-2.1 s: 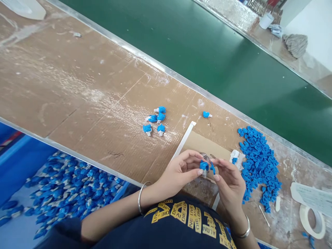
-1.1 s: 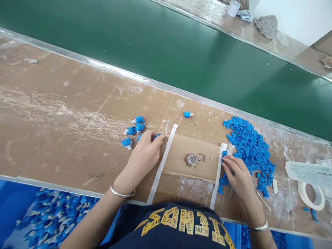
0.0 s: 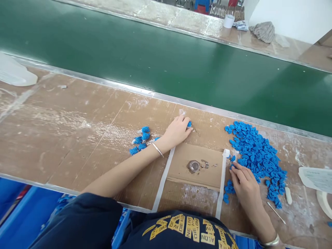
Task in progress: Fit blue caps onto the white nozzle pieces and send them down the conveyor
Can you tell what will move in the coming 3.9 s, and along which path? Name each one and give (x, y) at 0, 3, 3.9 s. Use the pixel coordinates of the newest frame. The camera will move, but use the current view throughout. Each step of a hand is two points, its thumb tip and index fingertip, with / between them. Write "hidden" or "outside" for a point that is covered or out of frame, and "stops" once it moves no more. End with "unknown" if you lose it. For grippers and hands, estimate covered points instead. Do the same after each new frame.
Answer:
left hand: (189, 127)/(191, 124) (172, 140)/(176, 134) (163, 153)/(165, 159)
right hand: (232, 173)/(229, 170) (191, 150)/(193, 148) (183, 145)/(188, 142)

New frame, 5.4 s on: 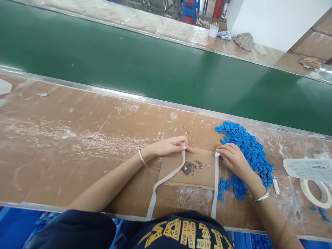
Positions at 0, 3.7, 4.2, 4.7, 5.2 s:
white tape strip: (165, 179) hidden (161, 183) (159, 182) (157, 183)
white tape strip: (216, 185) hidden (223, 191) (217, 193) (216, 193)

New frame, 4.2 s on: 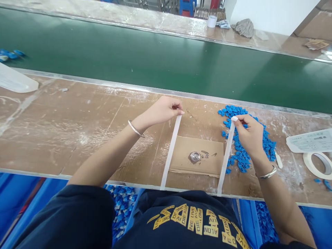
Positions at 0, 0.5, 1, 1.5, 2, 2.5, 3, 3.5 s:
white tape strip: (226, 156) (221, 164) (220, 165) (221, 158) stops
left hand: (183, 112)/(181, 115) (179, 112)/(177, 115) (178, 111)/(176, 115) (181, 116)/(180, 119) (180, 117)/(181, 121) (180, 117)/(180, 120) (176, 115)/(176, 118) (176, 117)/(177, 117)
right hand: (234, 118)/(232, 120) (222, 139)/(226, 130) (218, 142)/(224, 131) (219, 121)/(219, 123) (216, 123)/(215, 126) (217, 122)/(216, 124) (217, 120)/(217, 123) (217, 118)/(218, 119)

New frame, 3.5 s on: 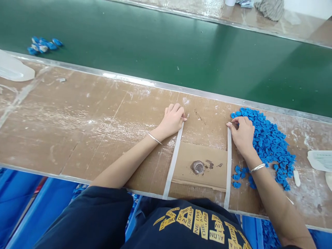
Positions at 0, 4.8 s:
white tape strip: (174, 159) (175, 129)
white tape strip: (229, 167) (226, 147)
left hand: (183, 118)/(184, 119) (164, 87)/(166, 81)
right hand: (229, 122)/(231, 124) (231, 135)/(225, 130)

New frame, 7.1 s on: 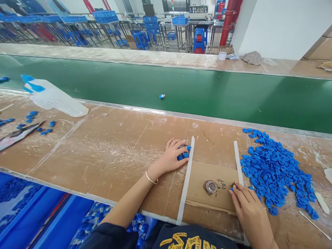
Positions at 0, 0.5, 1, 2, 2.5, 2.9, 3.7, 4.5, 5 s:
blue and white nozzle piece: (162, 96) (164, 94) (170, 98) (203, 204) (208, 209) (209, 209) (149, 161) stops
blue cap: (232, 187) (231, 185) (230, 183) (222, 200) (218, 206) (212, 208) hidden hidden hidden
blue and white nozzle piece: hidden hidden hidden hidden hidden hidden hidden (190, 177) (197, 192)
blue cap: hidden hidden hidden hidden hidden hidden hidden (251, 190) (212, 187)
left hand: (187, 158)/(188, 155) (168, 101)/(167, 97) (174, 100)/(174, 98) (206, 205)/(209, 187) (210, 210)/(213, 192) (211, 208)/(213, 194) (176, 163)/(176, 156) (194, 177)/(191, 179) (201, 193)/(199, 188)

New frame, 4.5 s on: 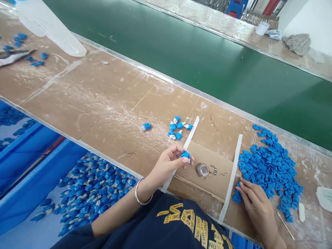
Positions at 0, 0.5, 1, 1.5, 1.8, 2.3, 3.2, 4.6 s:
blue and white nozzle piece: (185, 157) (188, 172) (203, 192) (209, 201) (190, 191) (194, 192) (205, 200) hidden
blue cap: (239, 185) (204, 172) (214, 190) (219, 197) (211, 178) (210, 188) (210, 202) hidden
white squeeze bottle with blue tip: (325, 199) (325, 199) (325, 199) (325, 199) (325, 199) (325, 199) (325, 199) (283, 185)
left hand: (190, 159)/(185, 158) (193, 176)/(190, 169) (207, 202)/(201, 185) (215, 212)/(205, 193) (195, 196)/(188, 185) (200, 199)/(193, 185) (213, 214)/(204, 195) (155, 125)/(154, 119)
right hand: (238, 191)/(234, 186) (205, 178)/(202, 168) (216, 198)/(220, 184) (221, 206)/(223, 194) (210, 183)/(212, 176) (209, 194)/(212, 185) (209, 206)/(209, 202) (276, 188)/(292, 180)

